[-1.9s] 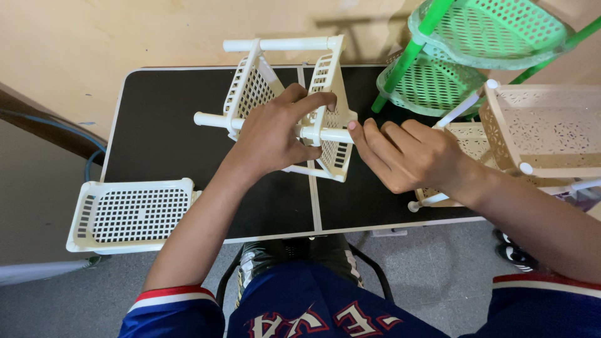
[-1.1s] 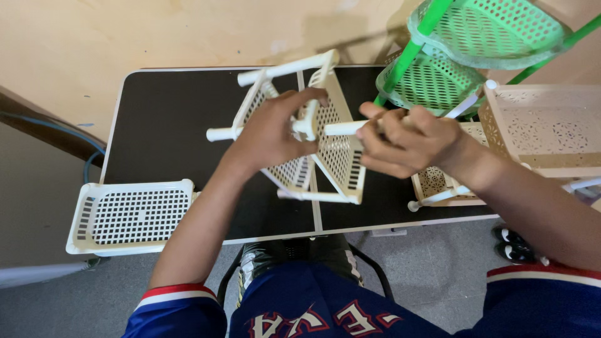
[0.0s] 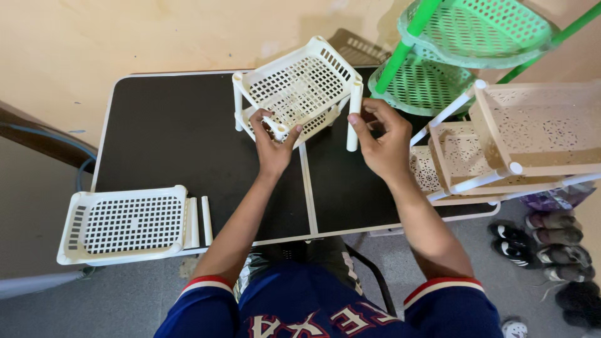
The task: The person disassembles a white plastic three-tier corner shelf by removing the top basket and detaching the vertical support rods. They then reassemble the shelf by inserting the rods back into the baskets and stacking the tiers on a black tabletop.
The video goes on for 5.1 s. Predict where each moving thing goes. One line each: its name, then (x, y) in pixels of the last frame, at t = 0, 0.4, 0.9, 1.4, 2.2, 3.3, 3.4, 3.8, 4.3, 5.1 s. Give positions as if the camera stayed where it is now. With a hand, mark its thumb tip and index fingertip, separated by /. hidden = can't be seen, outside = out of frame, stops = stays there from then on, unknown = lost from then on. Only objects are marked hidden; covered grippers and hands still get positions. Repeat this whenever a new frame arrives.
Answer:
white plastic rod: (354, 117) (340, 121) (319, 127) (239, 165) (202, 223) (185, 228) (186, 229) (186, 228) (189, 227) (193, 238)
white perforated basket tray: (299, 86) (297, 88) (296, 89) (280, 102) stops
white basket shelf base with legs: (300, 117) (297, 114) (291, 120) (276, 134) stops
left hand: (299, 127)/(270, 113) (302, 140)/(275, 119) (297, 150)/(263, 119) (251, 186)/(242, 179) (211, 238)/(206, 235) (198, 243)/(189, 240) (198, 242)/(188, 240) (197, 241)/(189, 239) (199, 238)/(190, 240) (235, 195)/(229, 195)
right hand: (351, 115)/(356, 103) (339, 120)/(338, 110) (321, 124)/(320, 116) (246, 164)/(247, 151) (207, 221)/(210, 201) (193, 225)/(197, 204) (193, 225)/(197, 204) (194, 225)/(196, 202) (196, 224)/(197, 201) (247, 198)/(248, 184)

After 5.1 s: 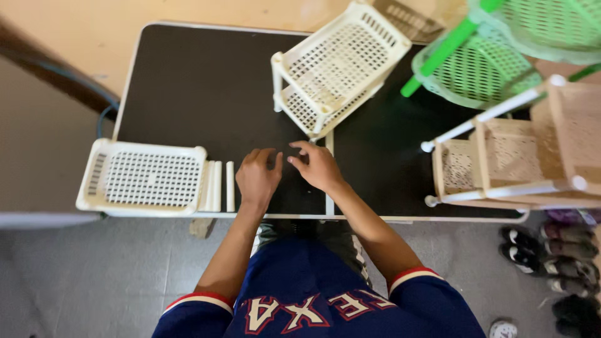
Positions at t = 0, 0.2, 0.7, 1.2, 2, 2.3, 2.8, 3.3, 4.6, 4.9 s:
white perforated basket tray: (340, 58) (340, 58) (352, 61) (359, 70) (369, 76) (371, 76) (357, 80) (352, 75) (359, 93) (351, 106)
white basket shelf base with legs: (324, 96) (324, 96) (331, 94) (324, 121) (329, 130) (330, 132) (332, 144) (327, 134) (334, 160) (337, 182)
white plastic rod: hidden hidden hidden hidden hidden hidden hidden hidden (338, 118) (326, 133)
left hand: (280, 154)/(273, 152) (309, 142)/(299, 129) (334, 120)/(326, 109) (350, 115)/(343, 94) (348, 119)/(339, 103) (291, 78)/(281, 57) (305, 95)/(299, 72) (338, 120)/(335, 99) (279, 96)/(268, 75) (277, 98)/(281, 85)
right hand: (290, 159)/(292, 144) (323, 138)/(327, 135) (340, 116)/(339, 103) (351, 99)/(353, 85) (366, 95)/(363, 86) (372, 98)/(368, 90) (411, 101)/(394, 95) (349, 115)/(349, 91) (387, 109)/(386, 94) (416, 112)/(409, 97)

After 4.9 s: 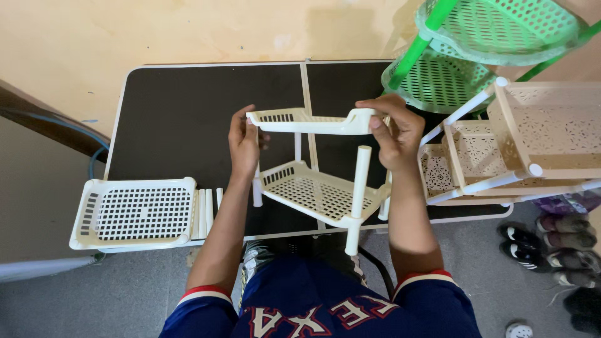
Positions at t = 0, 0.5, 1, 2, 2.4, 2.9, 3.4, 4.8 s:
white perforated basket tray: (317, 120) (317, 99) (302, 82) (316, 95) (317, 99) (319, 97) (332, 100) (333, 77)
white basket shelf base with legs: (317, 192) (315, 162) (295, 143) (298, 157) (303, 162) (312, 162) (324, 156) (317, 132)
white plastic rod: (298, 146) (263, 126) (228, 100) (246, 115) (256, 118) (272, 147) (301, 149) (300, 145)
left hand: (251, 121)/(254, 109) (238, 114)/(239, 110) (280, 128)/(279, 114) (309, 144)/(298, 123) (247, 112)/(236, 95) (271, 124)/(267, 108) (303, 139)/(299, 122) (302, 143)/(300, 131)
right hand: (369, 117)/(362, 105) (405, 113)/(392, 94) (332, 122)/(327, 105) (313, 115)/(307, 103) (336, 115)/(330, 105) (361, 112)/(355, 103) (306, 127)/(301, 108) (313, 131)/(303, 114)

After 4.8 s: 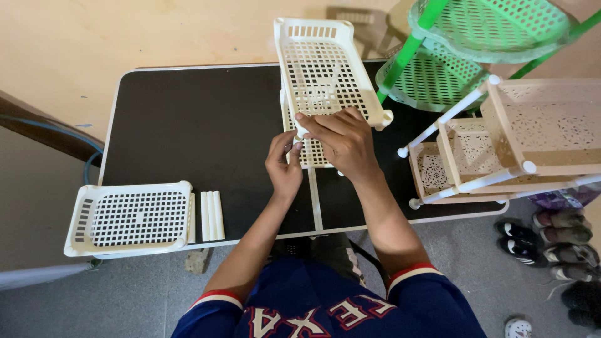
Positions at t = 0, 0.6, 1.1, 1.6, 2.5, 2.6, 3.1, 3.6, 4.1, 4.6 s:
white perforated basket tray: (327, 77) (331, 77) (317, 90) (319, 92) (114, 168) (102, 186) (100, 226) (109, 225) stops
left hand: (299, 143)/(297, 131) (293, 137)/(297, 122) (285, 105)/(275, 77) (281, 108)/(272, 78) (110, 205)/(69, 191) (100, 224)/(62, 214) (112, 255)/(82, 261) (123, 251)/(95, 256) (125, 251)/(97, 257) (116, 254)/(88, 265)
right hand: (308, 131)/(298, 115) (316, 132)/(300, 119) (308, 165)/(308, 133) (360, 110)/(366, 85) (172, 145)/(159, 127) (153, 158)/(144, 145) (145, 187)/(122, 184) (149, 186)/(126, 185) (148, 187)/(128, 185) (143, 190)/(129, 183)

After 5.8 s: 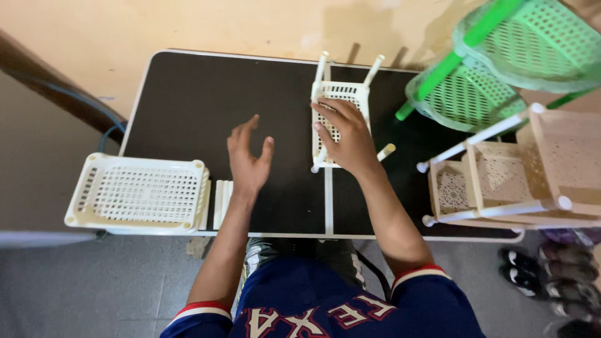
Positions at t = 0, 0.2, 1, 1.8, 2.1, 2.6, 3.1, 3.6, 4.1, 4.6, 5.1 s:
white basket shelf base with legs: (340, 124) (340, 124) (333, 118) (349, 74) (335, 70) (323, 91) (319, 150) (317, 102) (328, 51) (330, 66) (338, 101)
white plastic rod: (321, 156) (321, 156) (334, 135) (363, 164) (351, 158) (350, 153) (352, 154) (353, 153) (345, 148) (351, 147) (356, 140)
left hand: (270, 140)/(256, 117) (299, 152)/(291, 128) (331, 161)/(321, 135) (328, 155)/(338, 135) (323, 154)/(324, 137) (326, 156)/(317, 138) (333, 174)/(320, 150) (333, 162)/(323, 139) (323, 145)/(324, 120) (336, 151)/(323, 128) (347, 156)/(329, 129)
right hand: (314, 124)/(312, 107) (369, 126)/(370, 112) (388, 143)/(385, 142) (359, 141)/(346, 158) (343, 147)/(341, 170) (344, 153)/(358, 156) (347, 160)/(370, 145) (354, 157)/(357, 152) (345, 146)/(331, 157) (350, 151)/(361, 148) (368, 146)/(364, 131)

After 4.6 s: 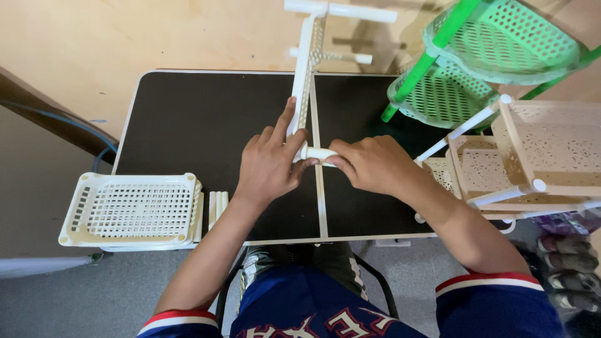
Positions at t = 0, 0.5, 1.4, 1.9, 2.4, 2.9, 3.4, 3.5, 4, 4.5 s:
white basket shelf base with legs: (306, 80) (317, 112) (315, 124) (331, 137) (330, 141) stops
white plastic rod: (333, 156) (337, 149) (371, 128) (370, 134) (362, 138) (353, 141) (310, 145) (290, 148) (237, 202) (227, 214)
left hand: (316, 161)/(301, 139) (327, 165)/(308, 140) (306, 154)/(292, 145) (324, 169)/(312, 164) (325, 181)/(312, 175) (331, 161)/(324, 149) (309, 164)/(303, 149) (292, 165)/(285, 151) (241, 214)/(236, 211) (232, 228)/(226, 227)
right hand: (329, 160)/(340, 156) (345, 154)/(340, 140) (376, 132)/(374, 120) (361, 139)/(371, 127) (353, 140)/(359, 130) (346, 144)/(352, 129) (303, 149)/(308, 138) (287, 152)/(291, 140) (238, 205)/(239, 177) (230, 216)/(228, 194)

